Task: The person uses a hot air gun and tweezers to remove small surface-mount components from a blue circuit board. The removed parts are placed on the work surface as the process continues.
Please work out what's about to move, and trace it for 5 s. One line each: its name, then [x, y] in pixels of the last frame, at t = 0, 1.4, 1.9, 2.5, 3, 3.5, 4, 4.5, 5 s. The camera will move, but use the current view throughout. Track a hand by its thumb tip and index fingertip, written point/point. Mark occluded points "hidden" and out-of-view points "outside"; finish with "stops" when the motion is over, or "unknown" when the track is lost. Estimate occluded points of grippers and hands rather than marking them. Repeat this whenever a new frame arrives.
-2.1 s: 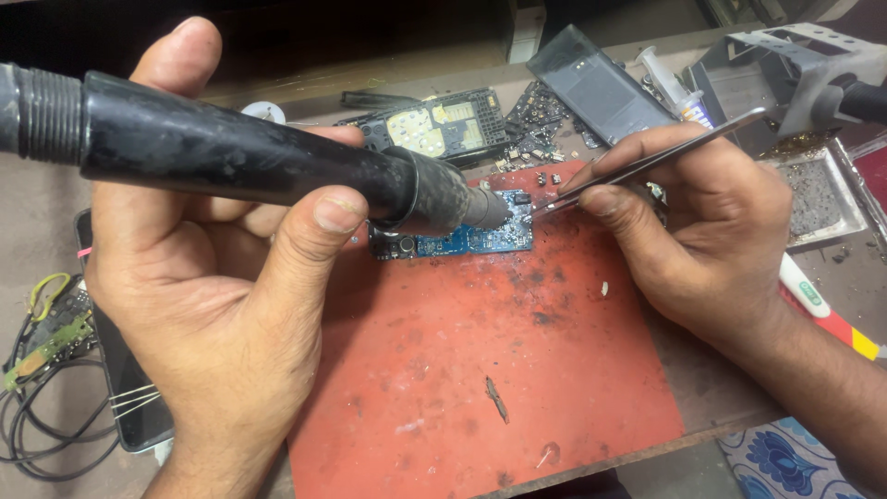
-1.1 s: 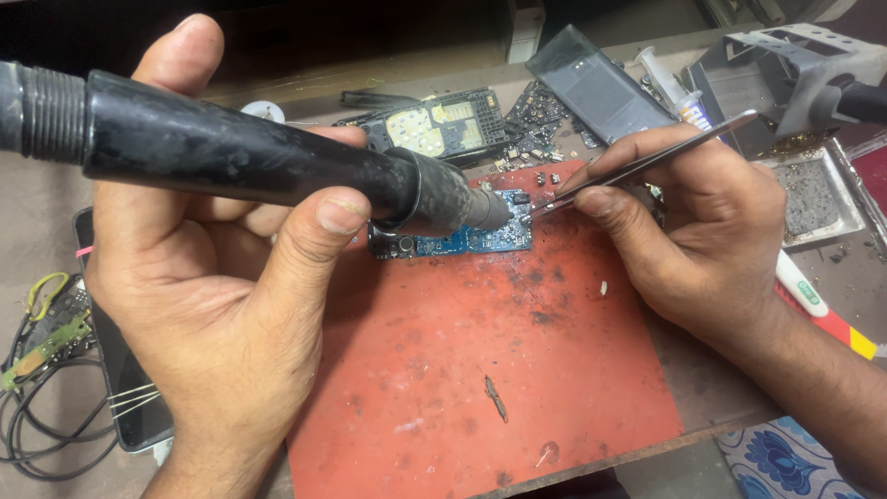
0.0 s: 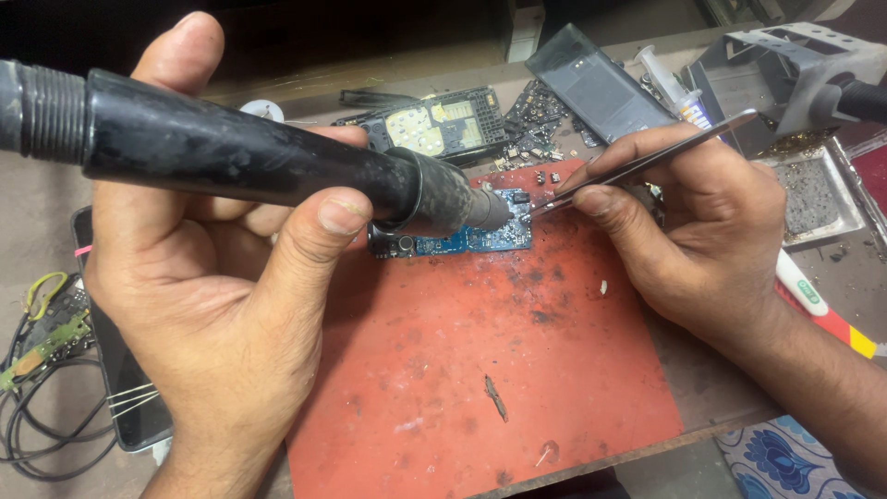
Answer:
black hot air gun: [263, 157] [265, 158] [271, 164] [272, 163] [270, 162] [263, 161] [266, 161] [249, 159] [220, 155]
left hand: [360, 186]/[192, 38] [362, 190]/[193, 47] [363, 205]/[202, 71] [376, 184]/[203, 43] [367, 194]/[199, 50] [365, 187]/[192, 38] [367, 191]/[195, 45] [356, 181]/[176, 29] [336, 179]/[154, 62]

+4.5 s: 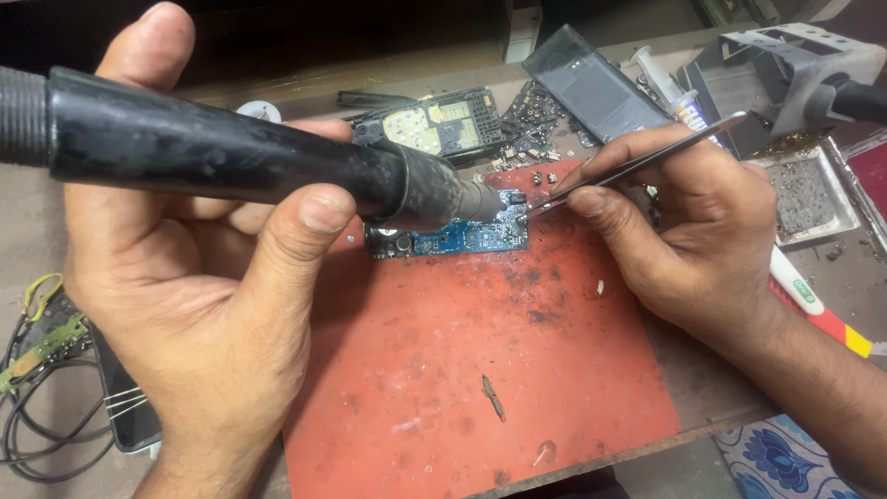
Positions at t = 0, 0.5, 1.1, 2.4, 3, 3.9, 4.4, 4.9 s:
black hot air gun: [238, 157] [209, 152] [190, 149] [194, 148] stops
left hand: [345, 178]/[165, 26] [326, 176]/[143, 60] [315, 167]/[145, 78] [311, 158]/[138, 46] [314, 160]/[141, 48] [312, 156]/[139, 46] [314, 154]/[133, 39] [319, 162]/[150, 60]

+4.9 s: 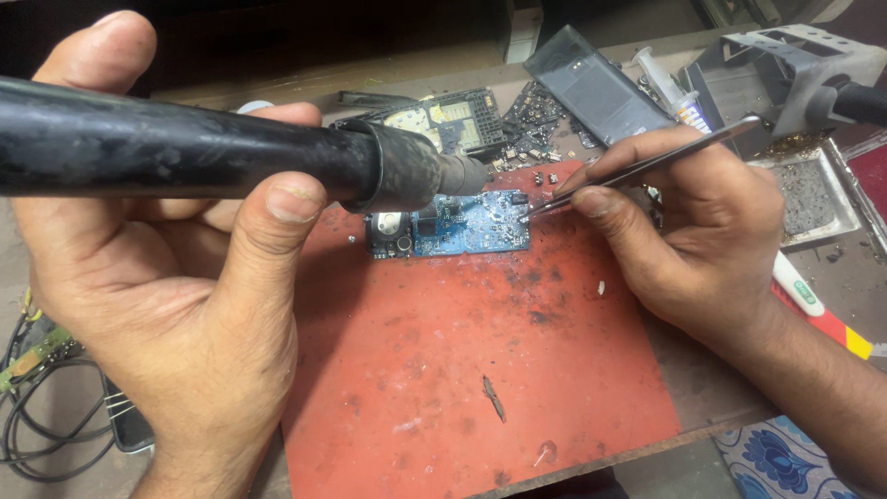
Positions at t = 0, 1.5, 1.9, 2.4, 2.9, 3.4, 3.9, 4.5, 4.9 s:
black hot air gun: [183, 150] [188, 154] [186, 153] [189, 156] [192, 154] [194, 154] [195, 155] [200, 156] [203, 157]
metal tweezers: [643, 166] [661, 129] [661, 130] [664, 136] [674, 154] [668, 161] [660, 147] [709, 129] [750, 102]
tiny silver surface-mount component: [525, 219] [545, 203] stops
left hand: [306, 162]/[131, 59] [315, 182]/[144, 73] [316, 177]/[139, 71] [314, 187]/[133, 69] [314, 193]/[151, 90] [321, 183]/[150, 66] [322, 177]/[147, 58] [320, 191]/[150, 70] [314, 195]/[169, 86]
right hand: [591, 194]/[603, 167] [617, 152]/[635, 120] [618, 152]/[636, 120] [615, 156]/[638, 128] [622, 174]/[639, 145] [608, 185]/[631, 154] [609, 164]/[633, 135] [655, 143]/[687, 122] [696, 117]/[725, 109]

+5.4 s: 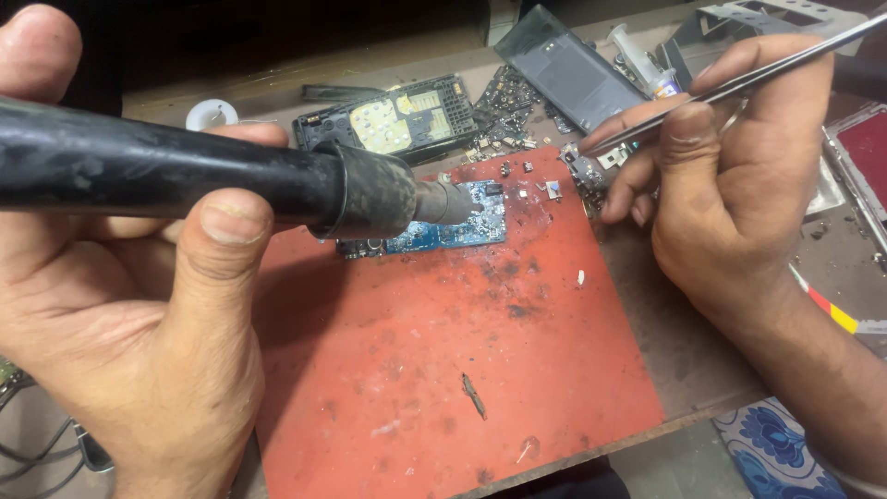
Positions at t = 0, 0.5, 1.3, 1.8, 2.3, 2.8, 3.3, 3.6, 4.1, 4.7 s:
metal tweezers: [728, 89] [668, 108] [648, 124] [656, 126] [645, 130] [656, 127] [644, 120] [646, 120] [642, 128] [667, 117]
left hand: [251, 209]/[83, 96] [246, 199]/[92, 113] [255, 208]/[86, 112] [250, 187]/[81, 75] [251, 199]/[90, 104] [249, 202]/[94, 106] [252, 182]/[75, 67] [247, 179]/[68, 64] [249, 193]/[84, 100] [251, 186]/[86, 80]
right hand: [687, 101]/[710, 85] [609, 140]/[640, 109] [605, 155]/[624, 133] [601, 154]/[626, 117] [602, 164]/[620, 143] [602, 156]/[623, 134] [597, 160]/[612, 129] [599, 156]/[615, 132] [597, 156]/[611, 142] [613, 152]/[636, 122]

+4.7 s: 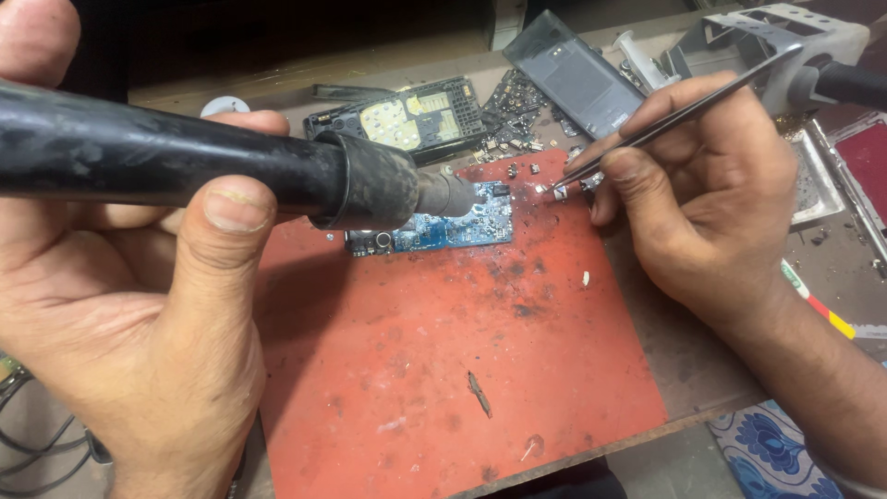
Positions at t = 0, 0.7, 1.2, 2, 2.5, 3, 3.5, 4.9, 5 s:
black hot air gun: [137, 154] [137, 151] [137, 151] [135, 150] [157, 152] [166, 156] [195, 164] [183, 161] [181, 161]
metal tweezers: [674, 118] [655, 122] [650, 124] [649, 125] [655, 139] [633, 164] [624, 180] [635, 177] [635, 177]
left hand: [256, 182]/[92, 74] [255, 189]/[108, 92] [259, 179]/[95, 74] [252, 176]/[83, 66] [277, 181]/[102, 58] [291, 198]/[119, 71] [320, 190]/[129, 43] [309, 201]/[140, 75] [304, 200]/[132, 68]
right hand: [618, 152]/[641, 123] [616, 156]/[623, 124] [614, 158]/[618, 130] [610, 159]/[619, 136] [600, 172]/[622, 140] [571, 200]/[594, 166] [558, 206]/[585, 175] [578, 185]/[593, 167] [580, 183]/[595, 165]

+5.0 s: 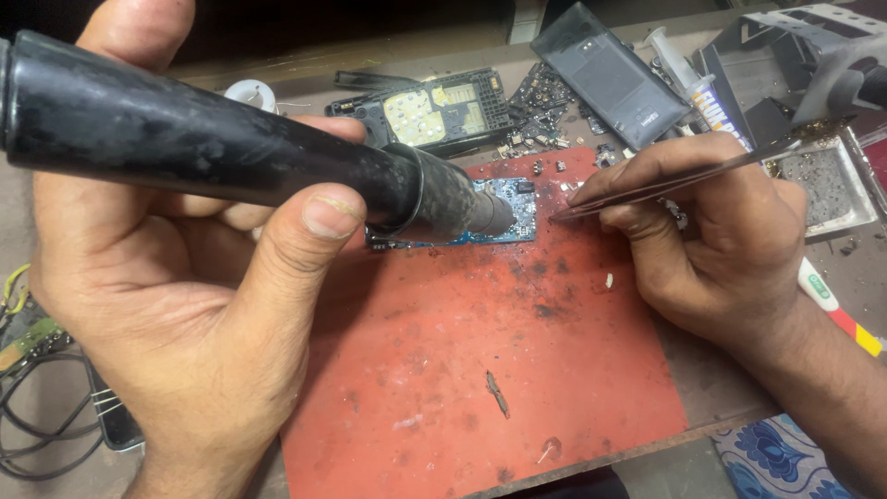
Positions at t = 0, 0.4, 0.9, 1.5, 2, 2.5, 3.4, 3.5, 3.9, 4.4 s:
metal tweezers: [674, 182] [674, 178] [693, 147] [687, 168] [684, 169] [686, 168] [680, 183] [679, 183] [678, 182] [668, 164]
left hand: [348, 191]/[177, 45] [346, 187]/[170, 44] [338, 175]/[166, 44] [332, 174]/[170, 61] [336, 166]/[172, 35] [337, 164]/[156, 16] [337, 167]/[163, 28] [338, 168]/[154, 21] [330, 178]/[155, 38] [356, 179]/[174, 11]
right hand: [614, 185]/[634, 168] [616, 177]/[629, 163] [638, 172]/[667, 145] [620, 185]/[651, 161] [619, 182]/[646, 162] [622, 186]/[648, 159] [614, 196]/[638, 168] [609, 193]/[637, 164] [611, 194]/[640, 170] [611, 191]/[632, 164]

